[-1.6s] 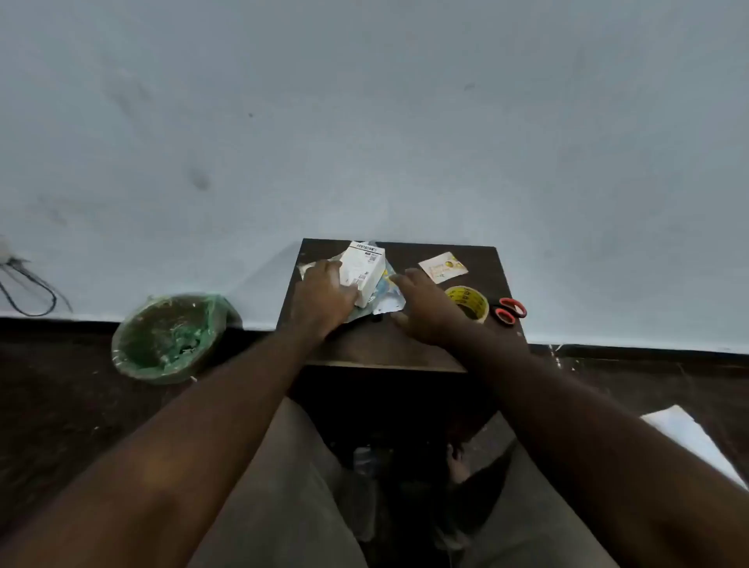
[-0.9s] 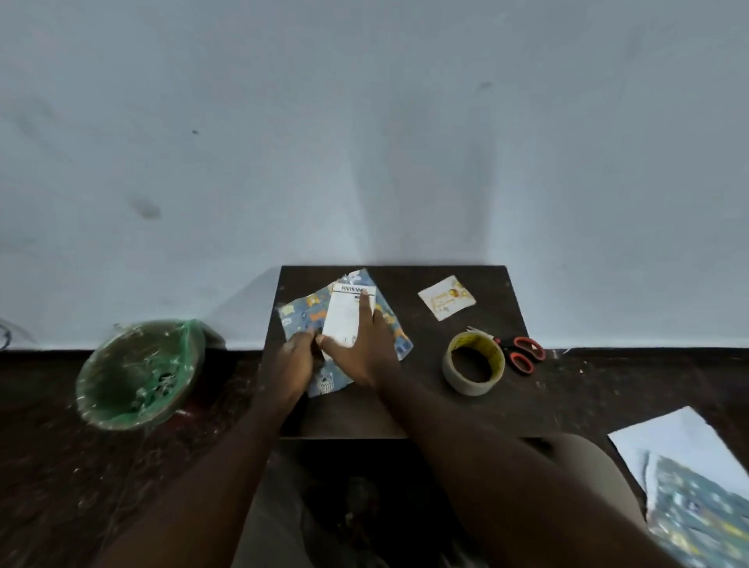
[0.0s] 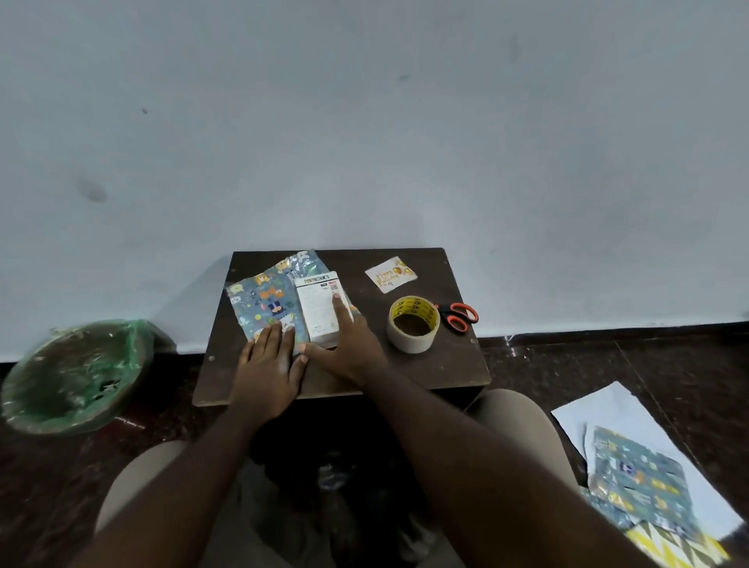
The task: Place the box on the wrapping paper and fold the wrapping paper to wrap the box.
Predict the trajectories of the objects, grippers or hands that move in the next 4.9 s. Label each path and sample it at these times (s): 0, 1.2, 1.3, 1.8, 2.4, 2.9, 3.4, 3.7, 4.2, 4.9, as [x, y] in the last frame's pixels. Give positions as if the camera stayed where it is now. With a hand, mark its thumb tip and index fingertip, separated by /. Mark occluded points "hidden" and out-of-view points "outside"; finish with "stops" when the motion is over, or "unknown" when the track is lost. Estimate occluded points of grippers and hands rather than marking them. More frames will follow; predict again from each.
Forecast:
small white and brown charger box: [324, 307] [315, 316] [316, 317] [338, 296] [390, 213] [297, 295] [302, 302] [297, 312] [285, 322] [300, 318]
blue patterned wrapping paper with white back: [281, 305] [270, 311] [272, 312] [254, 305] [292, 296] [310, 291] [315, 299] [274, 328] [292, 330] [291, 329]
left hand: [302, 353]/[287, 334] [261, 346]/[219, 338] [267, 351]/[231, 337] [310, 314]/[292, 283] [346, 357]/[329, 325] [306, 363]/[311, 345] [285, 347]/[253, 320] [226, 337]/[231, 306] [253, 318]/[242, 307] [289, 343]/[254, 312]
right hand: [301, 343]/[338, 292] [304, 350]/[333, 304] [304, 348]/[333, 304] [350, 297]/[355, 288] [382, 257]/[415, 232] [296, 323]/[305, 285] [295, 327]/[310, 295] [287, 336]/[312, 302] [282, 367]/[291, 316] [308, 317]/[302, 309]

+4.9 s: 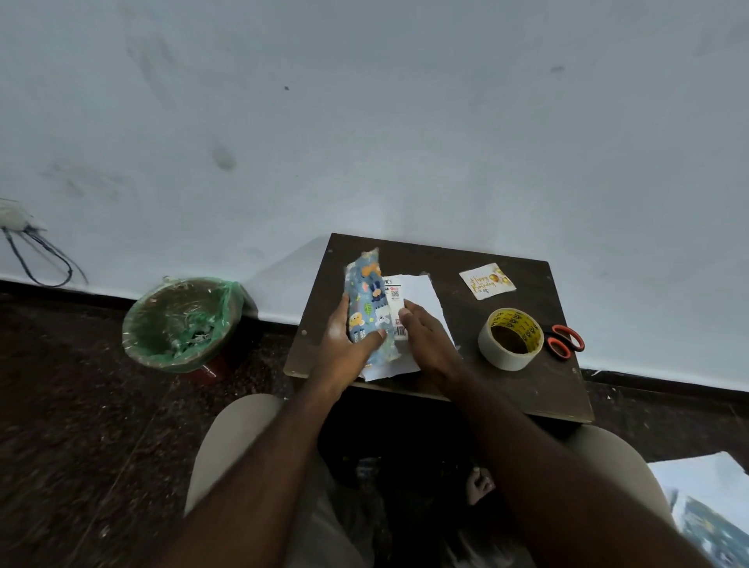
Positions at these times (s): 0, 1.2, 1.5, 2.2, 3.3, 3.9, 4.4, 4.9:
left hand: [381, 332]/[351, 295] [370, 296]/[346, 269] [375, 292]/[359, 270] [387, 294]/[367, 271] [388, 296]/[376, 278] [393, 273]/[379, 305] [397, 309]/[385, 314] [395, 328]/[384, 317]
right hand: [405, 310]/[396, 301] [401, 316]/[389, 309] [394, 306]/[387, 305] [417, 315]/[436, 304] [410, 317]/[392, 327] [393, 348]/[384, 322] [417, 308]/[407, 288] [422, 311]/[414, 307]

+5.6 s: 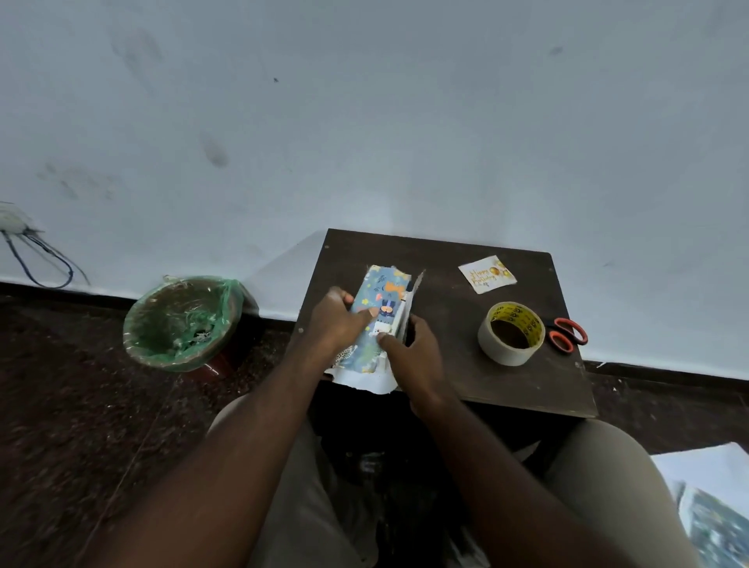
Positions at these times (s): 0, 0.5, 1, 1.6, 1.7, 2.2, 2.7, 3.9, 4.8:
small white and brown charger box: [400, 314] [399, 318] [400, 311] [402, 317] [399, 316] [388, 314] [378, 315] [385, 319] [378, 316]
blue patterned wrapping paper with white back: [376, 329] [383, 326] [385, 320] [387, 324] [385, 324] [382, 327] [391, 329] stops
left hand: [375, 308]/[353, 304] [368, 297]/[363, 318] [379, 293]/[368, 306] [381, 294]/[365, 289] [379, 295]/[366, 291] [352, 301]/[339, 294] [347, 284]/[351, 298] [368, 293]/[349, 270] [360, 293]/[358, 272]
right hand: [380, 335]/[394, 318] [398, 325]/[399, 309] [407, 317]/[408, 304] [410, 319]/[408, 310] [411, 319]/[410, 311] [409, 315]/[400, 287] [362, 326]/[394, 295] [354, 353]/[390, 310] [353, 354]/[379, 313]

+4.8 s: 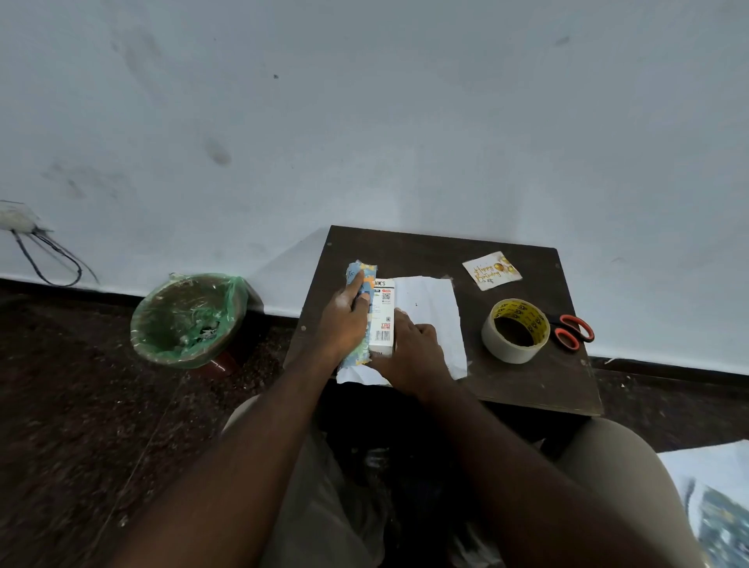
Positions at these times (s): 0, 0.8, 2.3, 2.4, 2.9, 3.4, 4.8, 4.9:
small white and brown charger box: [380, 314] [383, 315] [387, 318] [389, 320] [387, 288] hidden hidden hidden
blue patterned wrapping paper with white back: [398, 324] [397, 324] [377, 328] [379, 330] [378, 329] stops
left hand: [362, 291]/[361, 270] [365, 292]/[341, 264] [367, 300]/[350, 271] [368, 298]/[350, 270] [376, 302]/[357, 276] [375, 308]/[359, 283] [367, 308]/[358, 309] [366, 308]/[359, 305]
right hand: [356, 353]/[381, 311] [435, 327]/[443, 331] [389, 310]/[384, 301] [401, 309]/[396, 292] [387, 299]/[381, 293] [367, 304]/[386, 286] [379, 350]/[371, 331] [376, 351]/[368, 332]

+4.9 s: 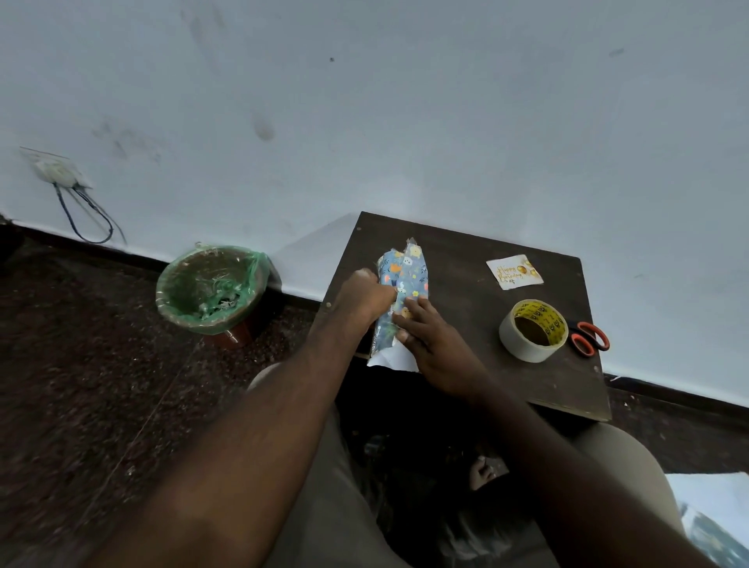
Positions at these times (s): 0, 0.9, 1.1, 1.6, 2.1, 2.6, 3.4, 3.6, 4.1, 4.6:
left hand: [392, 291]/[385, 288] [405, 278]/[393, 284] [400, 278]/[387, 273] [402, 284]/[384, 279] [403, 282]/[393, 270] [397, 272]/[392, 275] [388, 261]/[388, 274] [390, 262]/[390, 273] [397, 262]/[383, 281] [397, 336]/[397, 285]
right hand: [400, 332]/[392, 314] [389, 360]/[391, 310] [390, 363]/[390, 312] [410, 293]/[413, 272] [421, 284]/[418, 270] [417, 279]/[416, 271] [422, 268]/[420, 280] [422, 270]/[423, 283] [415, 283]/[416, 285] [403, 332]/[413, 286]

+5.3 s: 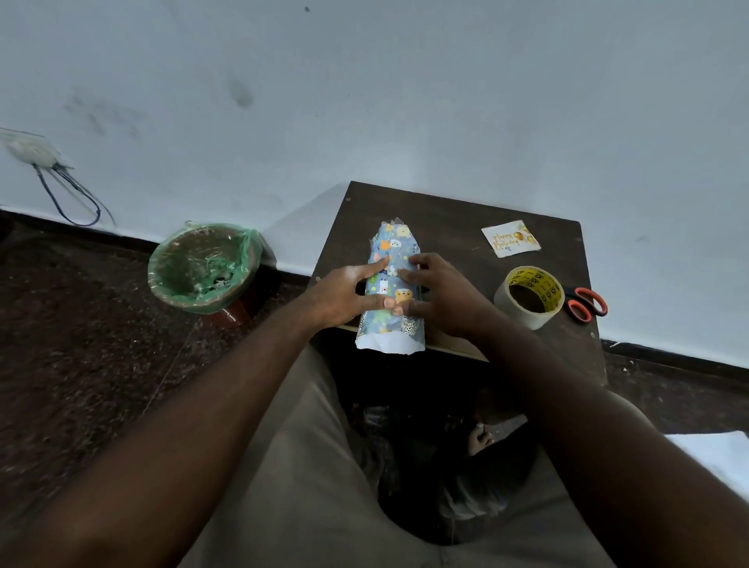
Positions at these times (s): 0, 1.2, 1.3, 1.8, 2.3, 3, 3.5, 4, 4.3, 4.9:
left hand: [399, 304]/[387, 262] [393, 269]/[387, 243] [391, 268]/[386, 243] [388, 269]/[394, 233] [399, 266]/[407, 254] [401, 268]/[403, 239] [404, 270]/[391, 229] [403, 270]/[409, 249] [403, 271]/[409, 249] [396, 266]/[382, 232]
right hand: [398, 307]/[399, 271] [393, 282]/[414, 237] [394, 278]/[421, 240] [413, 241]/[403, 231] [421, 180]/[418, 225] [396, 203]/[422, 245] [380, 224]/[419, 234] [407, 219]/[435, 249] [415, 245]/[432, 255] [399, 279]/[409, 257]

